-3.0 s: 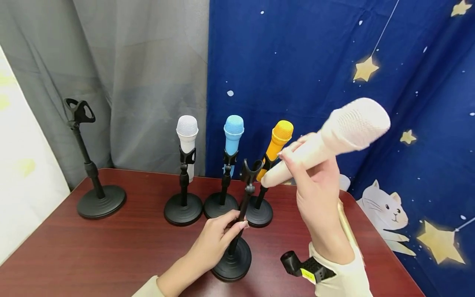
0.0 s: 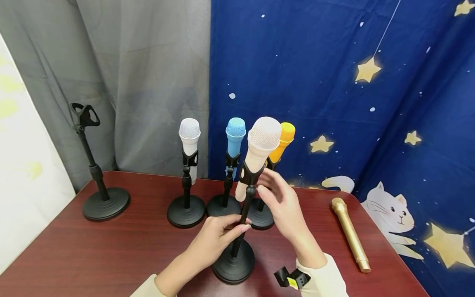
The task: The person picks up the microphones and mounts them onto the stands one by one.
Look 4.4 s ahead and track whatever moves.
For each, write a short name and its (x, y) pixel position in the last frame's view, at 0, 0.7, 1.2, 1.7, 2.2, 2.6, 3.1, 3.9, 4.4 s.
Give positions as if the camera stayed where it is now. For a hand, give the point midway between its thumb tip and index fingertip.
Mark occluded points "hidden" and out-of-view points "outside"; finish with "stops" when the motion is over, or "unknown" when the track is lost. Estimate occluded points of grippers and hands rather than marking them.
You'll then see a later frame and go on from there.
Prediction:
right hand: (253, 179) (232, 249) (228, 267) (226, 264) stops

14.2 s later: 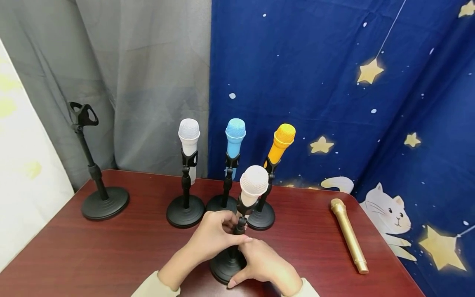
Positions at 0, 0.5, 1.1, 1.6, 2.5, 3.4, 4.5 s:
pale pink microphone: (249, 196) (249, 196) (235, 199) (183, 192) (133, 158) (140, 145) (139, 145)
black microphone stand: (238, 238) (237, 238) (225, 242) (179, 239) (137, 204) (143, 189) (142, 189)
left hand: (241, 235) (237, 250) (215, 271) (173, 269) (133, 237) (137, 216) (76, 159)
right hand: (224, 263) (223, 267) (215, 271) (174, 267) (135, 234) (138, 219) (270, 225)

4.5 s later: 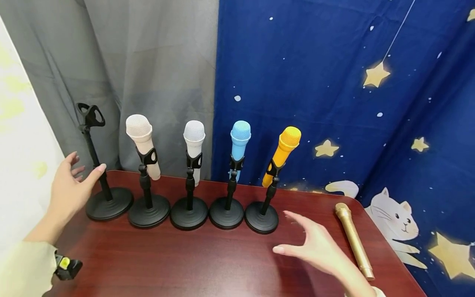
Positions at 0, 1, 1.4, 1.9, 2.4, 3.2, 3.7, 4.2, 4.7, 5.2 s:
gold microphone: (354, 240) (354, 240) (355, 241) (356, 241) (347, 235) (300, 227) (293, 218) (295, 195) (301, 173) (283, 154)
black microphone stand: (98, 167) (98, 167) (98, 167) (85, 168) (94, 175) (208, 231) (243, 238) (247, 243) stops
left hand: (81, 159) (90, 157) (101, 166) (90, 169) (103, 182) (216, 236) (250, 247) stops
right hand: (275, 228) (340, 231) (349, 236) (351, 237) (342, 228) (293, 223) (282, 210) (286, 195) (283, 176) (260, 156)

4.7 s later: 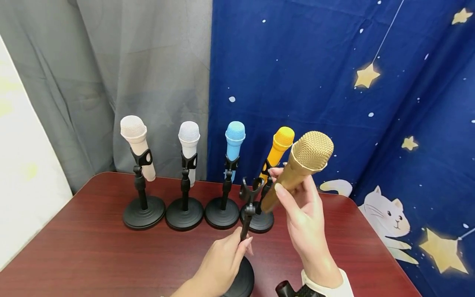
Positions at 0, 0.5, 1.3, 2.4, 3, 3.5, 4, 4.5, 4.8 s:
gold microphone: (293, 172) (276, 154) (255, 163) (257, 172) stops
left hand: (247, 244) (246, 246) (246, 246) (248, 248) (246, 249) (245, 252) stops
right hand: (277, 176) (254, 156) (230, 173) (229, 183) (248, 225) (228, 279) (220, 282) (228, 290) (222, 281)

